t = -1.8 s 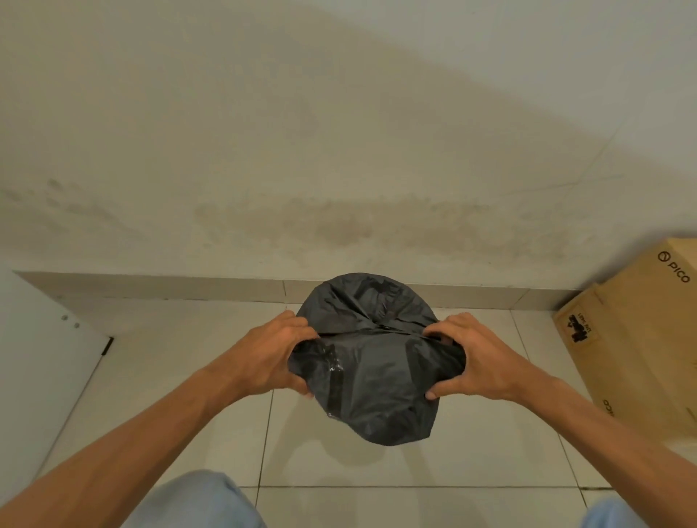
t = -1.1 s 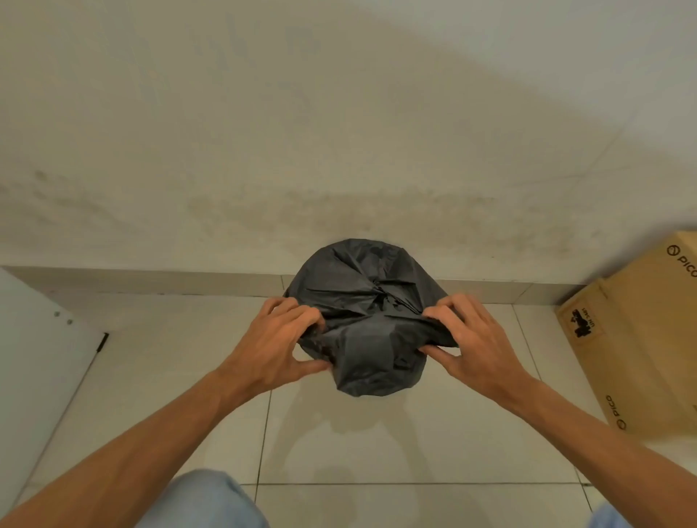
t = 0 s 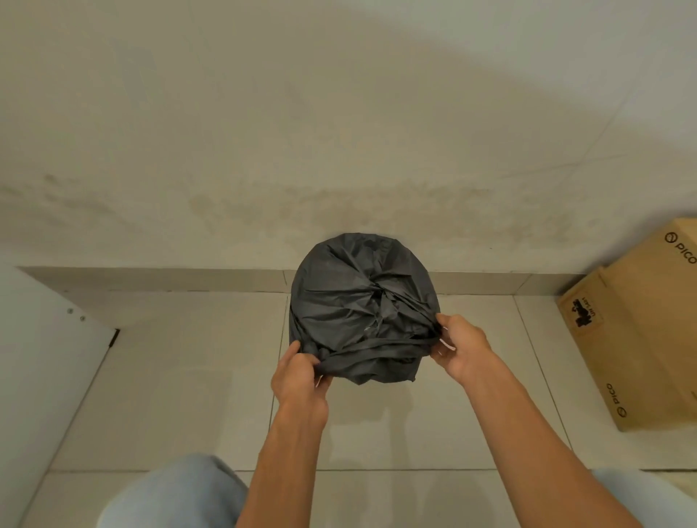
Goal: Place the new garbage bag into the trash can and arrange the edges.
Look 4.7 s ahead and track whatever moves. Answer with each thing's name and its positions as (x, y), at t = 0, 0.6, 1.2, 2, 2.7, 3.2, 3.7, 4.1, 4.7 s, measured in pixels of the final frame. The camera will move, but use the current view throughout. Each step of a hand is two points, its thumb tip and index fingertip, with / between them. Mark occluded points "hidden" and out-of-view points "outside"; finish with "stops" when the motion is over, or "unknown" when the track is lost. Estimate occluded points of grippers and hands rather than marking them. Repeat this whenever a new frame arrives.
black garbage bag: (364, 305) (362, 306) (358, 306) (367, 313) (365, 309) (364, 308) (369, 306) (397, 316) (404, 329)
left hand: (319, 369)/(303, 343) (315, 378)/(298, 346) (304, 330)/(302, 332) (317, 284)/(311, 289) (282, 294)/(302, 315) (284, 287)/(303, 308) (312, 307)/(305, 299) (339, 288)/(337, 277) (352, 294)/(355, 283)
right hand: (434, 320)/(430, 320) (442, 330)/(433, 327) (417, 329)/(410, 329) (433, 286)/(419, 300) (442, 298)/(424, 308) (446, 297)/(422, 314) (376, 328)/(379, 327) (396, 345)/(397, 335) (377, 359)/(386, 358)

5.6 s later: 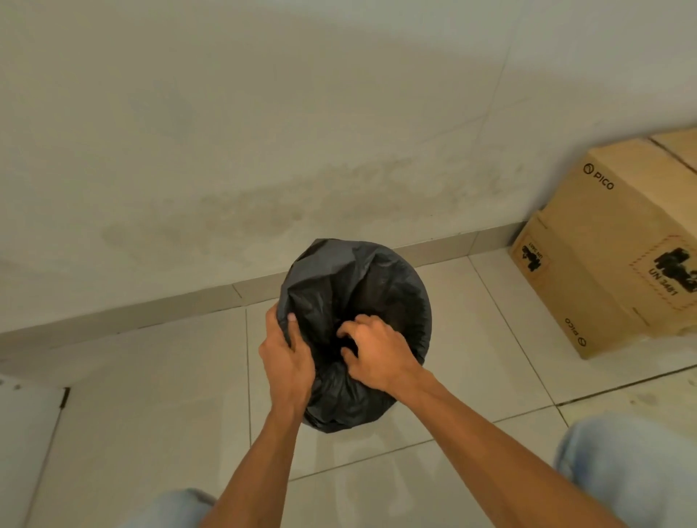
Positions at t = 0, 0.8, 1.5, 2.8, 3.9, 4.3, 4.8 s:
black garbage bag: (355, 310) (358, 317) (362, 326) (340, 329) (364, 310) (358, 302) (356, 285)
left hand: (288, 315)/(288, 305) (299, 333)/(294, 321) (298, 348)/(292, 334) (280, 282)/(277, 279) (288, 307)/(291, 310) (288, 317)/(292, 319) (279, 325)/(288, 323)
right hand: (345, 347)/(342, 331) (323, 374)/(328, 373) (339, 365)/(352, 356) (371, 414)/(353, 363) (357, 349)/(372, 334) (353, 342)/(354, 323) (325, 319)/(330, 333)

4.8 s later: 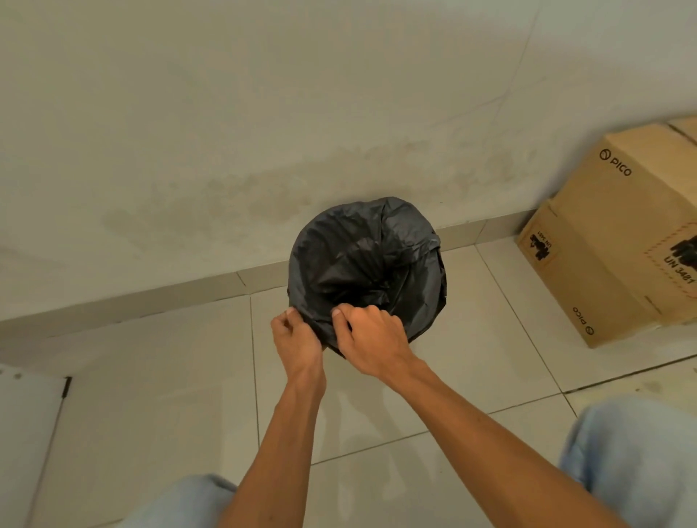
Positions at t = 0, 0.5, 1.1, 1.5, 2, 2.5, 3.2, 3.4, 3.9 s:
black garbage bag: (368, 272) (369, 277) (383, 295) (379, 291) (387, 294) (393, 291) (391, 327) (382, 320) (379, 329)
left hand: (289, 313)/(298, 311) (293, 273)/(276, 266) (309, 293)/(310, 282) (308, 302)/(305, 290) (314, 277)/(313, 268) (355, 320)/(304, 297) (317, 300)/(320, 245) (311, 303)/(309, 249) (309, 258)/(321, 271)
right hand: (337, 307)/(341, 321) (347, 325)/(357, 344) (338, 331)/(353, 345) (344, 331)/(355, 330) (363, 332)/(370, 341) (361, 335)/(370, 361) (394, 355)/(400, 338) (371, 335)/(378, 334) (416, 254)/(415, 274)

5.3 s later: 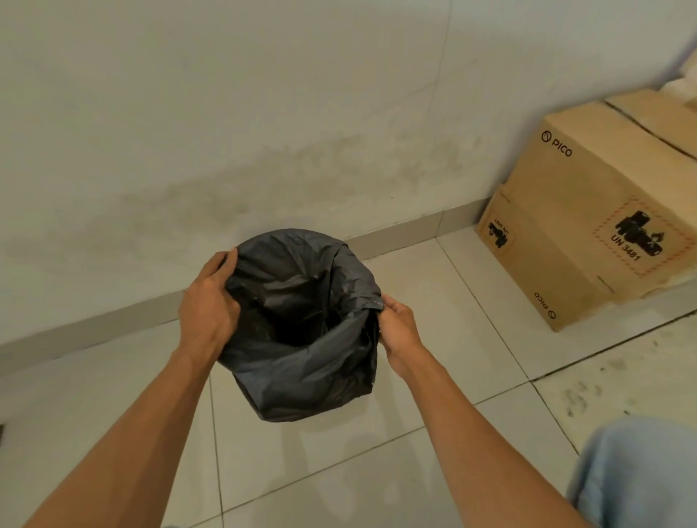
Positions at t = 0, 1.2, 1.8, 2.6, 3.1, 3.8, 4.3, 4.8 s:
black garbage bag: (302, 321) (302, 299) (315, 277) stops
left hand: (223, 297)/(234, 249) (235, 303)/(212, 260) (280, 292)/(226, 278) (260, 305)/(230, 267) (262, 310)/(228, 273) (263, 296)/(241, 260) (276, 309)/(232, 290) (265, 311)/(228, 277)
right hand: (369, 305)/(356, 297) (368, 339)/(367, 337) (370, 330)/(375, 319) (375, 317)/(371, 308) (375, 315)/(372, 307) (371, 305)/(363, 304) (334, 331)/(327, 337) (337, 335)/(326, 337)

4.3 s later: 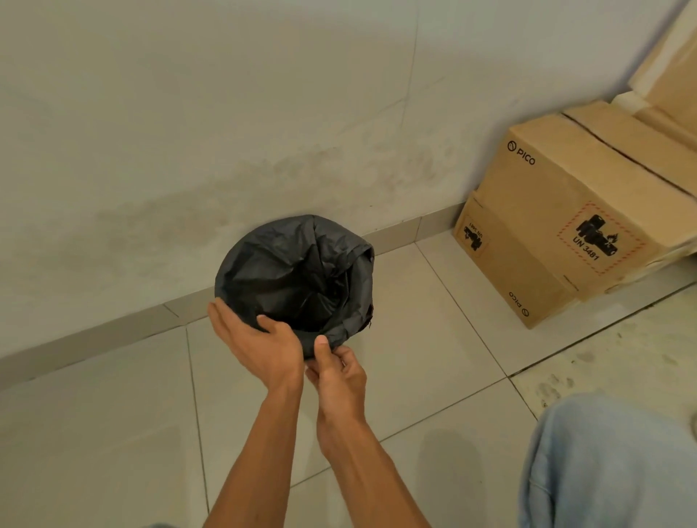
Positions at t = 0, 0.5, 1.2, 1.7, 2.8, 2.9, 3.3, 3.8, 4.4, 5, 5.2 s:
black garbage bag: (298, 281) (300, 284) (298, 286) (290, 289) (279, 292) (280, 290) (280, 290) (280, 290) (285, 290) (283, 292) (274, 292)
green plastic trash can: hidden hidden (316, 356) (325, 352) (296, 364) (294, 366) (295, 363) (297, 362) (302, 361) (290, 366) hidden
left hand: (259, 320)/(214, 303) (248, 323)/(209, 290) (248, 313)/(207, 288) (283, 338)/(238, 342) (197, 310)/(200, 324) (196, 310)/(200, 324) (196, 310)/(200, 323) (199, 309)/(203, 322) (203, 302)/(208, 316) (217, 309)/(194, 278) (210, 305)/(195, 288)
right hand: (317, 339)/(311, 345) (320, 343)/(309, 345) (352, 318)/(360, 302) (343, 329)/(352, 307) (333, 339)/(332, 324) (332, 339)/(333, 323) (320, 345)/(331, 324) (323, 337)/(325, 323) (327, 319)/(324, 323) (307, 337)/(307, 332) (293, 340)/(291, 335)

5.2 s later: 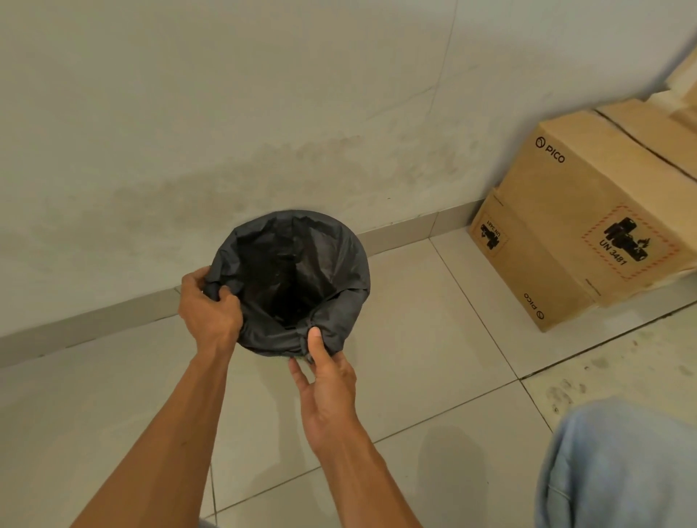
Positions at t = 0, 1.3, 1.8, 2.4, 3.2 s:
black garbage bag: (290, 281) (277, 285) (276, 285) (279, 284) (283, 286)
left hand: (224, 291)/(209, 273) (211, 316)/(194, 280) (210, 317)/(194, 279) (213, 315)/(195, 278) (204, 294)/(199, 272)
right hand: (309, 331)/(306, 325) (290, 350)/(297, 343) (298, 334)/(293, 332) (299, 332)/(284, 340) (347, 247)/(357, 241)

